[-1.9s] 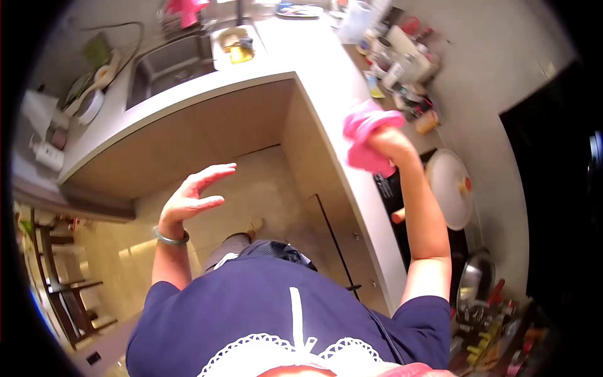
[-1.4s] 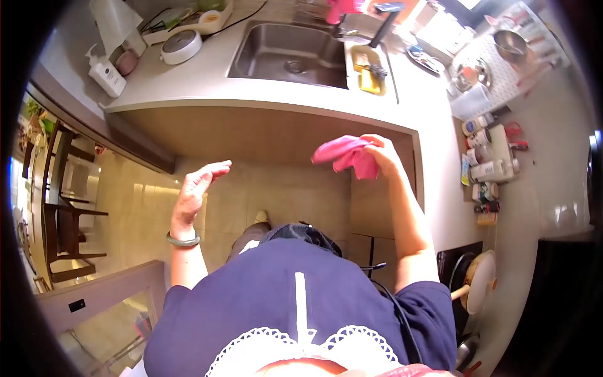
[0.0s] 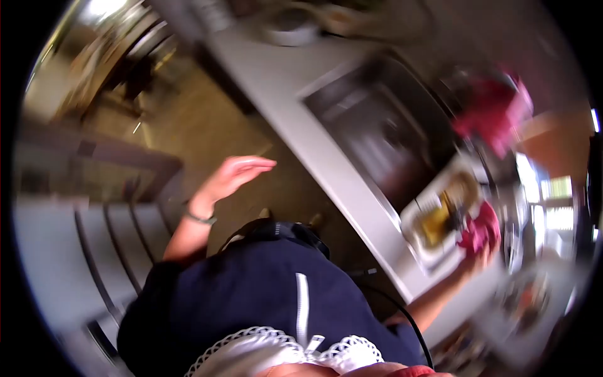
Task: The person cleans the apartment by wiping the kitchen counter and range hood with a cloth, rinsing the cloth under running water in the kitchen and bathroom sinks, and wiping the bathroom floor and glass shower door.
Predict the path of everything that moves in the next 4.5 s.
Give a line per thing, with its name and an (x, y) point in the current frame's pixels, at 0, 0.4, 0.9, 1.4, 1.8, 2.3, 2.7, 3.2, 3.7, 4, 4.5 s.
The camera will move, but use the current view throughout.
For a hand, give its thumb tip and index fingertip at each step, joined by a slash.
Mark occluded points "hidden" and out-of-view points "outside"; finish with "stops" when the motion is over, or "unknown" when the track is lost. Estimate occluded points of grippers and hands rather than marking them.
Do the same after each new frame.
pink cleaning cloth: (481, 229) (386, 158) (116, 136) (123, 82) (125, 76) (104, 63) (88, 83) (72, 112) (79, 106) (70, 118) (61, 143)
left hand: (260, 171)/(272, 164) (106, 200)/(105, 181) unknown
right hand: (489, 244)/(496, 235) (412, 139)/(412, 120) (114, 126)/(117, 122) (126, 71)/(124, 72) (123, 71)/(124, 71) (103, 58)/(103, 59) (86, 87)/(86, 89) (72, 112)/(72, 113) (77, 104)/(77, 106) (67, 118)/(68, 120) (58, 144)/(60, 146)

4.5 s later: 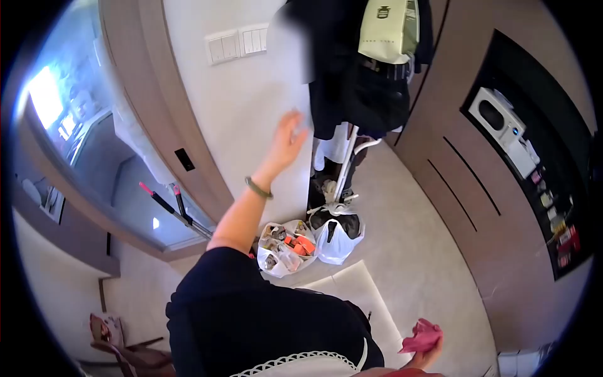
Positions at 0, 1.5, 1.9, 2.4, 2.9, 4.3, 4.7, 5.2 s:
pink cleaning cloth: (421, 337) (434, 354) outside (398, 367) (404, 371) outside outside hidden
left hand: (306, 132)/(301, 117) (252, 80)/(249, 70) (240, 63)/(239, 52) (260, 44)/(253, 27) (314, 66)/(297, 44) unknown
right hand: (443, 333)/(437, 326) (454, 348)/(447, 341) outside (415, 371)/(416, 366) (423, 376)/(425, 372) outside unknown

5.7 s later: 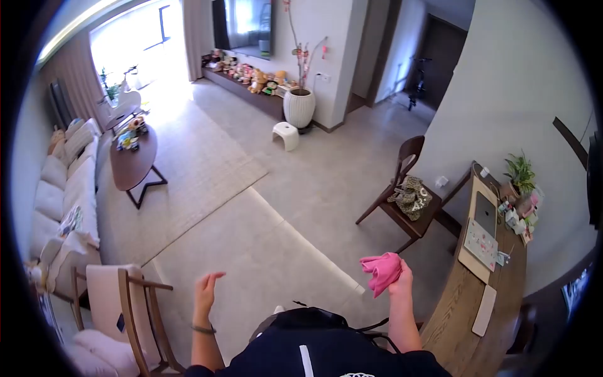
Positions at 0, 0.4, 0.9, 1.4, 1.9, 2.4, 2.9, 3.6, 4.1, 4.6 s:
pink cleaning cloth: (381, 271) (406, 246) (381, 146) (402, 137) (411, 101) (416, 99) (422, 97) (410, 82) stops
left hand: (215, 275)/(221, 274) (319, 108)/(372, 124) (342, 57)/(363, 43) (356, 33)/(367, 27) (384, 36)/(394, 33) (395, 33)/(397, 37) (404, 32)/(404, 31) (399, 25)/(399, 26) (399, 23)/(398, 23) (410, 31)/(410, 31)
right hand: (400, 258)/(392, 254) (420, 243)/(414, 238) (399, 140)/(394, 139) (415, 134)/(412, 132) (419, 97)/(417, 97) (423, 98)/(419, 99) (428, 96)/(426, 96) (417, 82)/(416, 84) stops

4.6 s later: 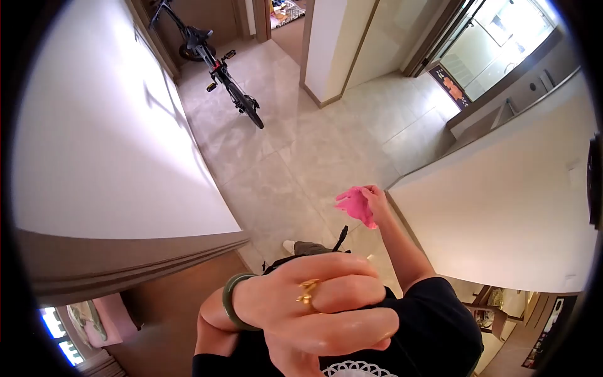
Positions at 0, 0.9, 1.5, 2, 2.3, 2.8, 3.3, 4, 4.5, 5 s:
pink cleaning cloth: (356, 205) (355, 196) (417, 144) (447, 130) (460, 113) (467, 94) (452, 82) (449, 108) (434, 86) (435, 88)
left hand: (407, 337)/(374, 329) (250, 231)/(251, 231) (507, 63)/(514, 70) (506, 71)/(505, 72) (481, 63)/(480, 64) (458, 42)/(458, 43) (444, 40)/(444, 41) (440, 55)/(439, 56) stops
right hand: (362, 189)/(360, 189) (371, 183)/(366, 185) (431, 137)/(425, 136) (459, 127)/(454, 126) (470, 111)/(466, 111) (471, 94)/(468, 94) (456, 83)/(454, 84) (444, 106)/(443, 107) (435, 88)/(434, 88) (436, 91)/(436, 90)

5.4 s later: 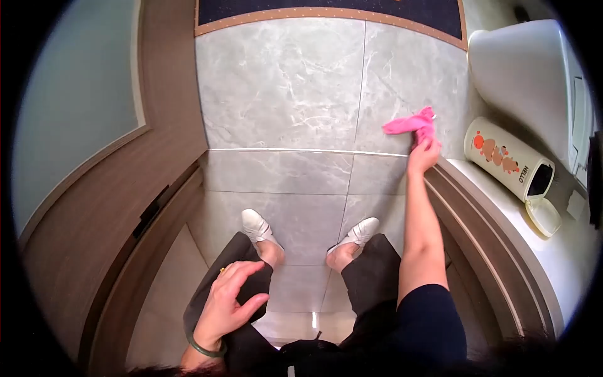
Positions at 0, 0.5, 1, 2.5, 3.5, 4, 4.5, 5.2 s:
pink cleaning cloth: (416, 126) (369, 120) (389, 127) outside (494, 350) (502, 342) stops
chrome faucet lever: hidden hidden hidden hidden (517, 347) (522, 334) (521, 309) (521, 309)
left hand: (268, 297)/(261, 266) (274, 296)/(268, 267) (281, 298)/(276, 269) outside (497, 352)/(498, 346) (500, 345)/(502, 340) (512, 336)/(509, 336) (511, 335)/(507, 334)
right hand: (426, 139)/(427, 136) (362, 135)/(359, 122) (372, 122)/(382, 114) outside (490, 357)/(489, 353) (517, 353)/(518, 352) (510, 331)/(512, 322) (504, 341)/(505, 334)

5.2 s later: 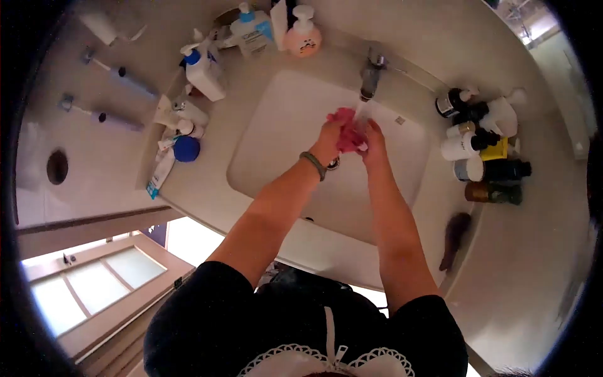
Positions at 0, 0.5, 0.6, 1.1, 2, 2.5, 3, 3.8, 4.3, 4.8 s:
pink cleaning cloth: (348, 132) (357, 125) (348, 138) (353, 135) (360, 131) (346, 124) (347, 128) (349, 133) (342, 136) (334, 165)
chrome faucet lever: (390, 64) (390, 64) (390, 64) (390, 64) (390, 64) (390, 64) (390, 64) (390, 64) (382, 68) (361, 84)
left hand: (344, 115)/(352, 120) (352, 121)/(350, 116) (346, 119)/(344, 109) (352, 138)/(354, 127) (356, 126)/(360, 113) (346, 119)/(347, 108) (355, 128)/(358, 116) (354, 140)/(357, 127) (345, 140)/(344, 123) (322, 182)/(338, 172)
right hand: (361, 123)/(355, 122) (362, 117)/(354, 116) (353, 119)/(345, 119) (360, 119)/(347, 116) (369, 114)/(357, 109) (354, 115)/(339, 113) (353, 113)/(344, 110) (391, 93)/(411, 78) (380, 107)/(388, 90) (341, 153)/(329, 153)

